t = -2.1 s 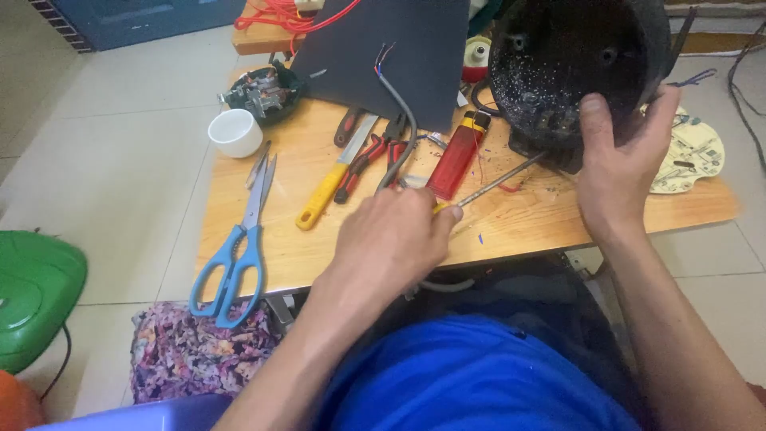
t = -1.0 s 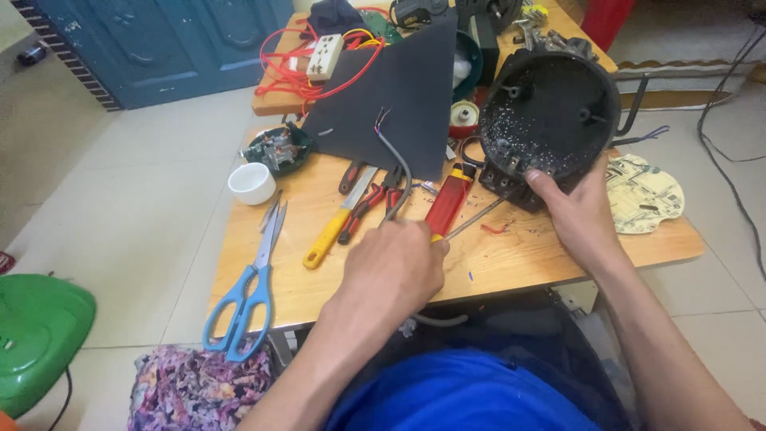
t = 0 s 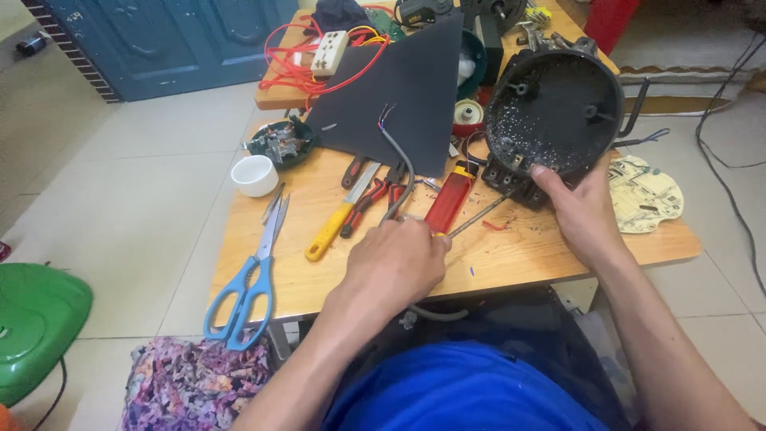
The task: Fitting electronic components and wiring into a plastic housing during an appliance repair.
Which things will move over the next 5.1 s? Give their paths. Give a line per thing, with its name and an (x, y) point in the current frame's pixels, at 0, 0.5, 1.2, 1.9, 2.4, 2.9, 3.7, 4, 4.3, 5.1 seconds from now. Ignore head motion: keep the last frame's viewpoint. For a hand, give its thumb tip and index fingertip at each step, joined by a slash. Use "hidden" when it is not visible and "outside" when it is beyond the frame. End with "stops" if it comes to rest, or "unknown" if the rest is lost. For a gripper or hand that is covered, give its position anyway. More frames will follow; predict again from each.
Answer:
yellow and red screwdriver: (438, 239) (443, 251) (416, 255) (322, 230) stops
left hand: (440, 239)/(418, 258) (446, 248)/(427, 267) (421, 257)/(401, 267) (320, 237)/(313, 228) (410, 180)/(403, 168) (423, 174)/(419, 168) (429, 181)/(434, 179) (429, 182)/(433, 182) (413, 169)/(416, 162) (415, 189)/(413, 174)
right hand: (529, 171)/(572, 142) (530, 169)/(567, 149) (545, 172)/(576, 138) (544, 173)/(578, 136) (548, 170)/(582, 139) (544, 161)/(583, 142) stops

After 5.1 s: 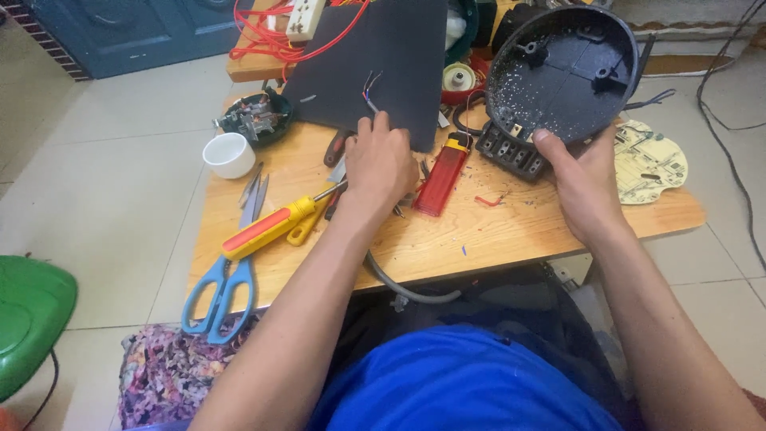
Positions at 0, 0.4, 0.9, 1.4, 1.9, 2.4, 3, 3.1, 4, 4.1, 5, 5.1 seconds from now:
round black plastic housing: (560, 81) (560, 82) (562, 81) (560, 84) (561, 81) (563, 81) (553, 87) (554, 88) (565, 90) (567, 89) (558, 99) (558, 98)
yellow and red screwdriver: (290, 214) (290, 214) (290, 214) (290, 214) (290, 214) (290, 214) (293, 217) (291, 216) (399, 245) (395, 243) (403, 236) (403, 236)
left hand: (403, 163)/(401, 147) (414, 158)/(413, 146) (395, 117)/(393, 119) (280, 99)/(282, 98) (289, 107)/(285, 95) (301, 106)/(294, 102) (297, 245)/(287, 219) (301, 233)/(289, 217) (404, 259)/(385, 260) (397, 258)/(381, 263) (406, 250)/(391, 228) (407, 251)/(392, 226)
right hand: (541, 129)/(582, 107) (537, 130)/(579, 109) (544, 138)/(577, 100) (541, 140)/(578, 103) (539, 129)/(580, 110) (538, 130)/(580, 110) (539, 144)/(570, 107) (542, 143)/(570, 109) (569, 147)/(588, 120) (575, 145)/(589, 121) (590, 135)/(582, 126) (590, 135)/(581, 126)

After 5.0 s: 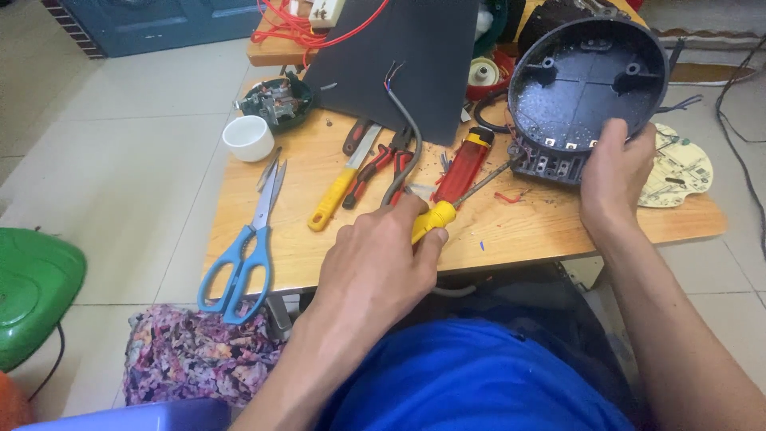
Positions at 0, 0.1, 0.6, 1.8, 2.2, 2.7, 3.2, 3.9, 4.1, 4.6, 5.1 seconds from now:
round black plastic housing: (586, 93) (587, 92) (585, 93) (571, 89) (564, 92) (573, 90) (584, 93) (565, 88) (567, 86) (582, 82) (586, 81)
yellow and red screwdriver: (436, 218) (436, 218) (438, 222) (451, 234) (443, 226) (449, 230) (456, 227) (449, 224) (426, 210) (468, 216) (463, 218)
left hand: (432, 235)/(415, 214) (433, 237)/(416, 212) (437, 241)/(422, 218) (440, 216)/(470, 238) (442, 238)/(418, 243) (454, 252)/(427, 225) (455, 220)/(456, 258) (439, 250)/(434, 222) (414, 228)/(429, 174) (459, 196)/(482, 211) (454, 247)/(451, 210)
right hand: (618, 130)/(609, 121) (618, 130)/(609, 121) (617, 132)/(610, 119) (597, 136)/(629, 87) (593, 141)/(608, 102) (595, 142)/(624, 94) (600, 145)/(641, 84) (568, 145)/(609, 80) (576, 144)/(584, 127) (588, 147)/(598, 119) (589, 138)/(595, 120)

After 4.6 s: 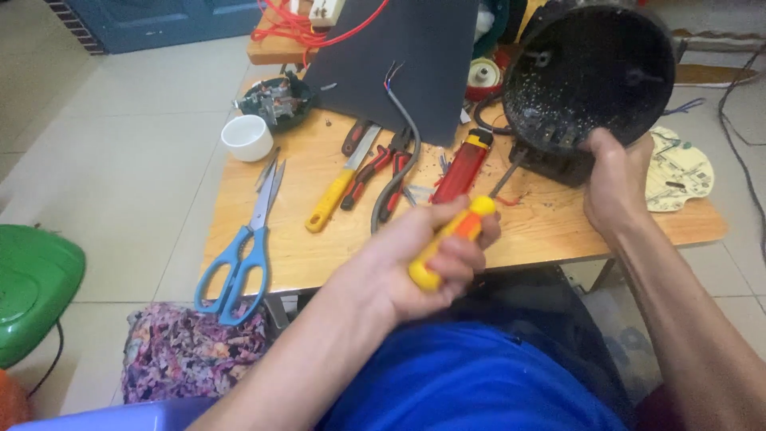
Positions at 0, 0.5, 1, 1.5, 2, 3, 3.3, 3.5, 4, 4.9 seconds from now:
round black plastic housing: (586, 86) (591, 85) (593, 87) (597, 87) (603, 83) (595, 87) (595, 85) (593, 86) (595, 88) (588, 86)
yellow and red screwdriver: (470, 220) (467, 223) (463, 222) (460, 214) (472, 194) (457, 195) (454, 200) (459, 193) (449, 205) (472, 210)
left hand: (461, 200)/(485, 216) (457, 253)/(453, 215) (447, 206)/(462, 213) (462, 224)/(435, 215) (471, 215)/(447, 181) (455, 214)/(431, 176) (455, 217)/(429, 181) (460, 208)/(435, 173) (453, 226)/(430, 196) (467, 238)/(453, 199)
right hand: (592, 151)/(603, 124) (594, 143)/(600, 124) (597, 145)/(610, 118) (597, 144)/(605, 121) (601, 137)/(602, 121) (599, 135)/(604, 124) (597, 137)/(606, 121) (597, 136)/(601, 118) (600, 139)/(611, 119) (594, 140)/(632, 94)

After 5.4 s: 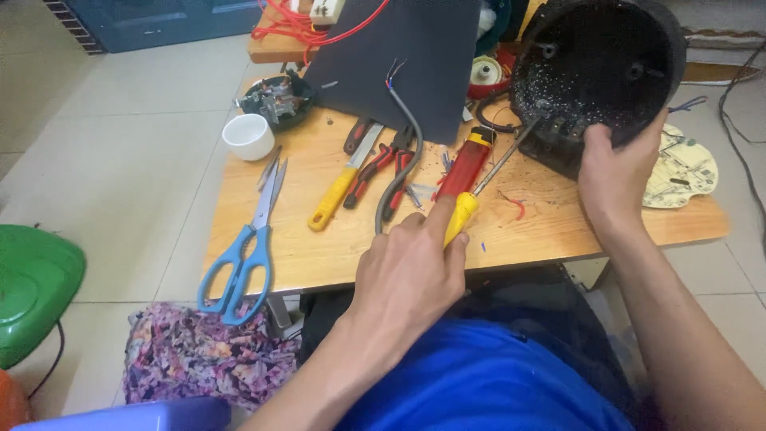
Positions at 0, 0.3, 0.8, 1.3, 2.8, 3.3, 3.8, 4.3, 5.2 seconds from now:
round black plastic housing: (596, 81) (592, 82) (592, 83) (584, 87) (585, 89) (588, 87) (598, 86) (598, 88) (568, 90)
yellow and red screwdriver: (462, 211) (465, 207) (466, 209) (462, 213) (469, 207) (456, 214) (361, 160) (348, 166) (345, 156)
grey cable with stripped ends: (385, 195) (385, 195) (385, 195) (385, 195) (385, 195) (385, 195) (385, 195) (385, 195) (402, 172)
left hand: (457, 237)/(443, 196) (458, 232)/(444, 193) (458, 234)/(447, 197) (456, 234)/(445, 205) (461, 232)/(444, 197) (458, 238)/(435, 213) (364, 182)/(338, 153) (347, 188)/(330, 164) (393, 186)/(389, 173)
right hand: (603, 135)/(638, 87) (596, 136)/(633, 86) (598, 135)/(629, 88) (593, 144)/(612, 97) (589, 146)/(613, 102) (595, 138)/(604, 116) (612, 126)/(622, 101) (613, 123)/(637, 96) (574, 137)/(619, 100)

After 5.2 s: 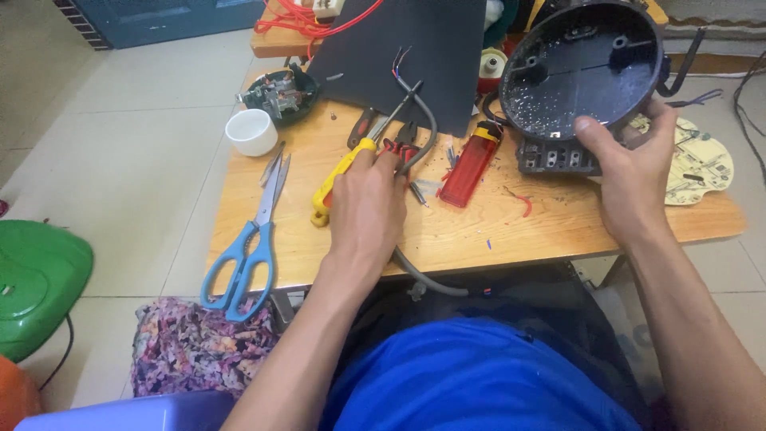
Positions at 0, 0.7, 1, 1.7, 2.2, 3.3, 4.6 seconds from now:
round black plastic housing: (580, 81) (593, 94) (600, 83) (608, 89) (549, 121) (527, 130) (517, 132)
dark hardcover book: (405, 50) (405, 50) (405, 50) (391, 25) (385, 27) (399, 19) (394, 20)
grey cable with stripped ends: (407, 166) (395, 149) (368, 195) (370, 176) stops
red and black pliers: (400, 146) (406, 152) (362, 179) stops
left hand: (398, 180)/(394, 167) (393, 158)/(386, 151) (448, 150)/(440, 141) (464, 117)/(444, 83) (459, 121)/(438, 99) (464, 115)/(451, 97) (467, 117)/(448, 102)
right hand: (585, 130)/(634, 92) (624, 113)/(683, 89) (629, 107)/(689, 87) (654, 111)/(679, 106) (605, 116)/(616, 121) (613, 116)/(626, 150) (588, 90)/(590, 110)

